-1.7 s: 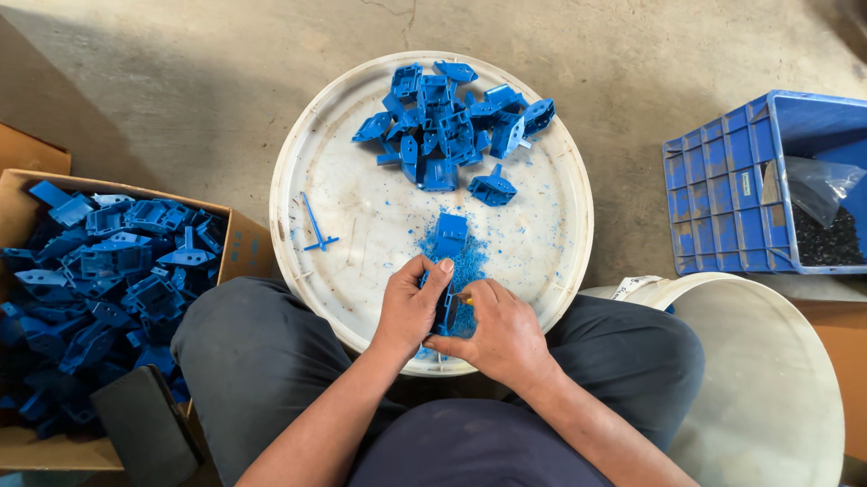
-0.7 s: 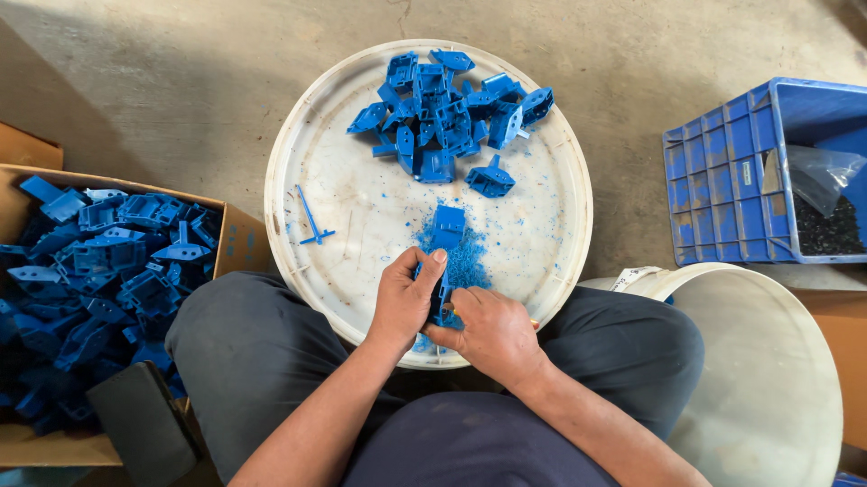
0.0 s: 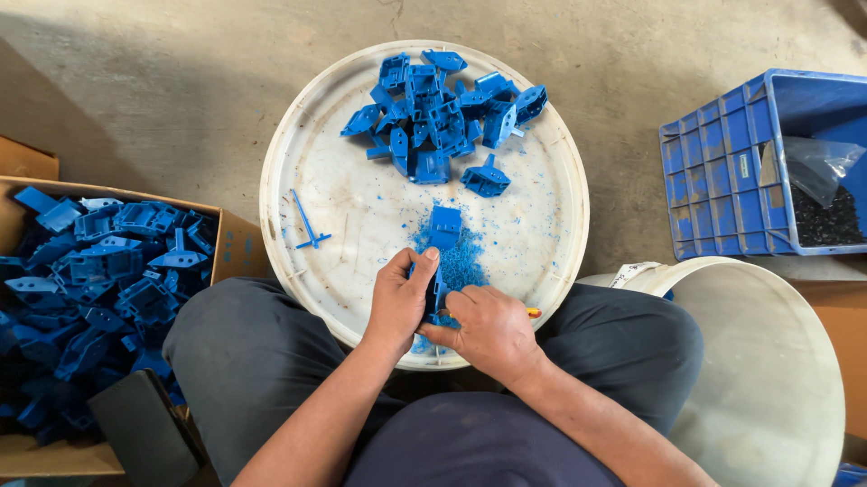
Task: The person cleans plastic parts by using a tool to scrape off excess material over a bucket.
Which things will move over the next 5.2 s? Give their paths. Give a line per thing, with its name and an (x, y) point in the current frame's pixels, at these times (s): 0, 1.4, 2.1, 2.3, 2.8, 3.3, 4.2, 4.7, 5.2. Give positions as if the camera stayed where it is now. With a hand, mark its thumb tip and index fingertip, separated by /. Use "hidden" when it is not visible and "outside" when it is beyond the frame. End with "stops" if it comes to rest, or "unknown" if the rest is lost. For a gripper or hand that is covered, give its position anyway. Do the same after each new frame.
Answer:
yellow-handled scraping knife: (485, 313) (466, 299) (461, 302) (465, 279) (462, 297) (459, 315) (478, 306) stops
left hand: (433, 252)/(428, 278) (403, 247)/(414, 263) (403, 245)/(419, 263) (408, 247)/(421, 268) (424, 253)/(426, 273) (419, 252)/(422, 274) (419, 250)/(421, 275) (421, 250)/(420, 276) (433, 252)/(427, 279)
right hand: (423, 333)/(458, 318) (428, 310)/(470, 312) (434, 311)/(462, 314) (465, 275)/(458, 282) (447, 273)/(459, 275) (454, 309)/(461, 311) (429, 327)/(450, 301) (428, 325)/(451, 300) (427, 332)/(453, 306)

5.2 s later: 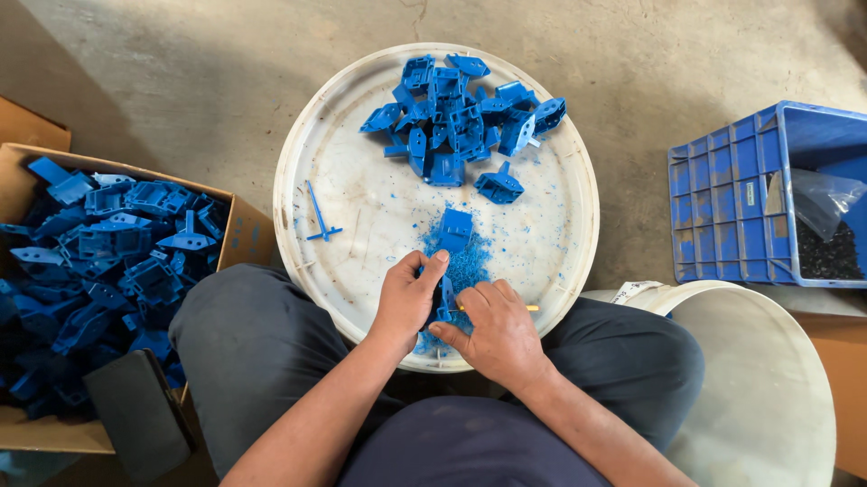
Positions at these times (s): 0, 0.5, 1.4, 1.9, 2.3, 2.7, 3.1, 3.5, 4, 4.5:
yellow-handled scraping knife: (488, 308) (486, 308) (464, 322) (476, 309) (489, 328) (492, 315) (489, 319) (473, 312) (488, 297) (479, 306)
left hand: (444, 254)/(436, 279) (440, 252)/(436, 277) (445, 257)/(436, 281) (441, 253)/(434, 271) (441, 265)/(445, 268) (431, 252)/(432, 283) (434, 253)/(431, 287) (419, 248)/(428, 270) (439, 263)/(426, 243) (440, 267)/(440, 261)
right hand: (433, 332)/(461, 308) (431, 330)/(463, 308) (430, 334)/(469, 334) (446, 323)/(464, 303) (472, 309)/(467, 303) (437, 328)/(468, 311) (438, 329)/(477, 324) (441, 327)/(471, 323) (465, 300)/(474, 304) (445, 347)/(467, 300)

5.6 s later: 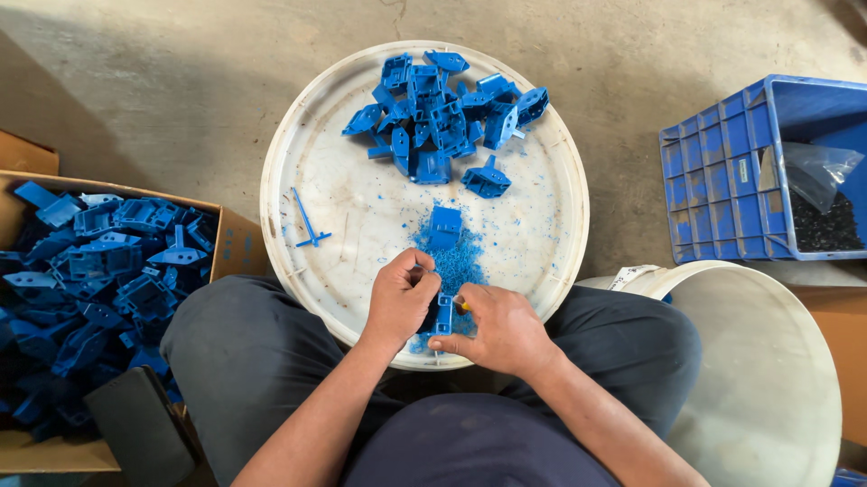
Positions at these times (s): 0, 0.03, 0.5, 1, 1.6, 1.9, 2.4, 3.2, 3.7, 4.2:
blue plastic housing part: (439, 313) (439, 313) (439, 310) (439, 292) (446, 295) (447, 296) (450, 297) (449, 298) (438, 287) (442, 290)
yellow-handled scraping knife: (465, 306) (464, 309) (462, 322) (473, 296) (473, 294) (475, 294) (479, 293) (469, 303) (467, 302) (469, 290)
left hand: (435, 279)/(433, 279) (435, 278)/(432, 279) (433, 274)/(430, 276) (422, 260)/(433, 264) (432, 262)/(450, 282) (437, 262)/(455, 283) (438, 262)/(448, 286) (441, 265)/(442, 292) (420, 255)/(427, 285) (427, 261)/(434, 289)
right hand: (432, 347)/(463, 308) (432, 347)/(464, 311) (430, 342)/(473, 331) (452, 302)/(458, 302) (436, 317)/(470, 298) (435, 320)/(471, 299) (438, 319)/(477, 299) (433, 318)/(474, 308) (436, 310)/(464, 306) (436, 310)/(469, 289)

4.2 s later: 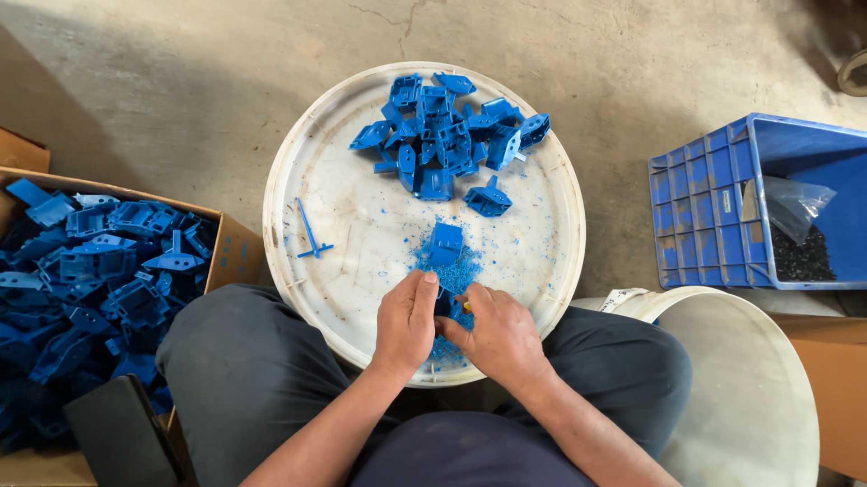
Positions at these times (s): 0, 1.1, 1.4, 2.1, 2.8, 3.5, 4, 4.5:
left hand: (428, 275)/(433, 304) (429, 271)/(428, 300) (418, 268)/(423, 298) (430, 292)/(433, 280) (432, 299)/(436, 285) (435, 294)/(437, 284) (439, 277)/(443, 290) (439, 275)/(442, 293)
right hand: (434, 325)/(467, 305) (437, 320)/(467, 324) (441, 317)/(467, 314) (436, 322)/(467, 313) (437, 322)/(471, 320) (438, 316)/(467, 327) (443, 320)/(469, 322) (433, 336)/(461, 299)

